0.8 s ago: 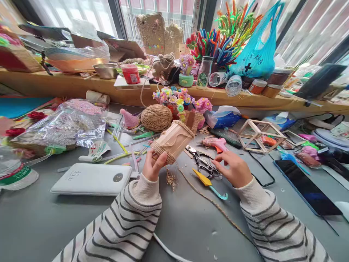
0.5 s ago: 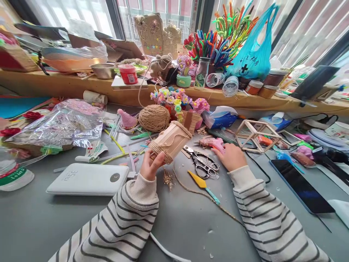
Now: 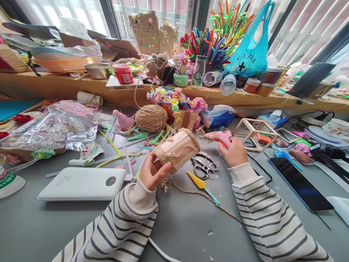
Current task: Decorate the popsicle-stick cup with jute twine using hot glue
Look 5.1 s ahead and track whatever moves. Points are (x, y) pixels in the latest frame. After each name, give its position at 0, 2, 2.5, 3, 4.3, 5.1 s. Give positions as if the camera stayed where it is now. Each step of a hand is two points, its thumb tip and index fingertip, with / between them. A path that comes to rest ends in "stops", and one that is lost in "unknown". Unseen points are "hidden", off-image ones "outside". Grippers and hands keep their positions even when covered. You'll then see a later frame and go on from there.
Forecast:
popsicle-stick cup with twine: (177, 151) (155, 139) (155, 139) hidden (158, 140) (159, 141)
pink hot glue gun: (222, 138) (222, 168) (220, 184) (219, 184) (248, 149) (224, 145)
yellow and blue craft tool: (202, 186) (202, 186) (203, 190) (200, 186) (209, 138) (209, 138)
black-handled scissors: (201, 164) (201, 164) (201, 164) (201, 164) (201, 164) (198, 151)
left hand: (170, 161)/(165, 148) (140, 148)/(148, 146) (140, 147)/(147, 146) unknown
right hand: (219, 144)/(226, 140) (208, 185)/(217, 184) (210, 205)/(209, 201) (210, 202)/(207, 198) (235, 161)/(233, 162) (215, 153)/(211, 146)

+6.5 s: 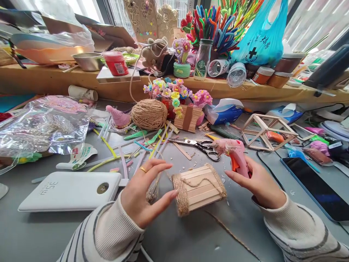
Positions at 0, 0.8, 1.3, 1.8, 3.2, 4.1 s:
popsicle-stick cup with twine: (198, 188) (201, 188) (202, 189) (202, 189) (201, 195) (202, 195)
pink hot glue gun: (234, 153) (231, 153) (231, 154) (232, 154) (226, 164) (229, 165)
left hand: (178, 191)/(176, 170) (194, 215)/(197, 186) (195, 213)/(196, 185) (192, 212)/(195, 179) (182, 198)/(187, 177) (181, 197)/(186, 177)
right hand: (224, 170)/(235, 168) (224, 169)/(231, 169) (225, 170)/(232, 171) (224, 171)/(230, 168) (233, 176)/(248, 185) (235, 178)/(246, 184)

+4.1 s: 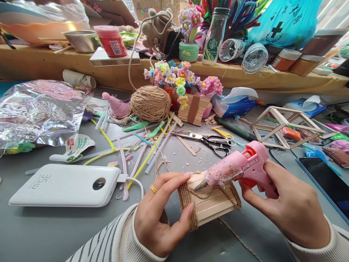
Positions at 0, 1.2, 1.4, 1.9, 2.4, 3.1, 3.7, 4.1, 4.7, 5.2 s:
popsicle-stick cup with twine: (209, 199) (209, 199) (209, 197) (211, 198) (211, 200) (211, 201) (211, 202) (211, 201) (210, 201) (204, 204)
pink hot glue gun: (244, 167) (256, 161) (263, 150) (260, 145) (248, 148) (252, 152) (257, 159) stops
left hand: (185, 199)/(192, 178) (185, 201)/(191, 178) (184, 200)/(191, 178) (185, 200)/(191, 179) (185, 202)/(193, 183) (184, 203)/(193, 186) (184, 203)/(194, 186) (185, 204)/(193, 185) (184, 204)/(191, 184) (184, 203)/(190, 178)
right hand: (247, 181)/(262, 189) (251, 174)/(270, 183) (255, 163)/(277, 174) (253, 152)/(260, 153) (242, 155)/(256, 151) (215, 156)/(211, 160) outside (337, 109)/(330, 112) (227, 168)/(223, 170) (191, 184)/(186, 171)

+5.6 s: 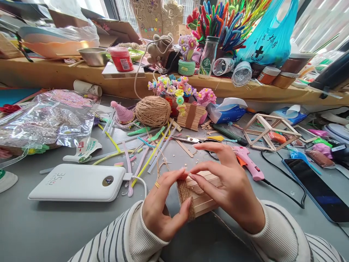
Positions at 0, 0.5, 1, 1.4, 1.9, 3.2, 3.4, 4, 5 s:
right hand: (195, 171)/(192, 173) (193, 172)/(187, 172) (194, 172)/(188, 172) (193, 174)/(189, 173) (193, 171)/(189, 170) (202, 176)/(197, 175) (207, 185)/(201, 185) (206, 188)/(199, 187) (206, 191)/(198, 191)

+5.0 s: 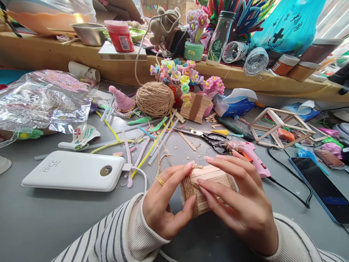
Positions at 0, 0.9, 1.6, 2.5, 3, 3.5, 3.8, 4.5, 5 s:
left hand: (188, 194)/(196, 166) (189, 195)/(195, 166) (188, 194)/(196, 167) (189, 195)/(195, 167) (189, 196)/(194, 166) (189, 195)/(195, 168) (189, 195)/(196, 168) (189, 195)/(196, 168) (189, 198)/(188, 161)
right hand: (210, 187)/(202, 186) (212, 209)/(201, 184) (216, 208)/(205, 186) (217, 206)/(203, 189) (214, 207)/(201, 185) stops

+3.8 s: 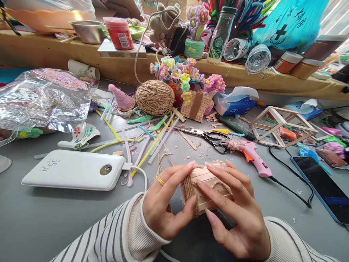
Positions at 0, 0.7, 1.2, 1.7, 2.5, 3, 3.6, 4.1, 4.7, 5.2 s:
popsicle-stick cup with twine: (207, 188) (207, 188) (206, 189) (204, 189) (193, 174) (185, 164) (172, 158) (166, 156) (162, 153) (172, 154)
left hand: (189, 195)/(197, 167) (189, 195)/(197, 167) (189, 197)/(188, 161) (194, 201)/(187, 158) (196, 210)/(165, 158) (190, 196)/(162, 156) (177, 195)/(162, 149) (161, 191)/(155, 144) (160, 181)/(159, 142) (167, 181)/(168, 148)
right hand: (215, 209)/(200, 186) (216, 209)/(201, 185) (216, 208)/(204, 184) (217, 207)/(213, 177) (225, 178)/(219, 174) (233, 162)/(216, 135) (219, 155)/(213, 164) (251, 142)/(241, 167) (253, 138)/(247, 160) (263, 127)/(264, 151)

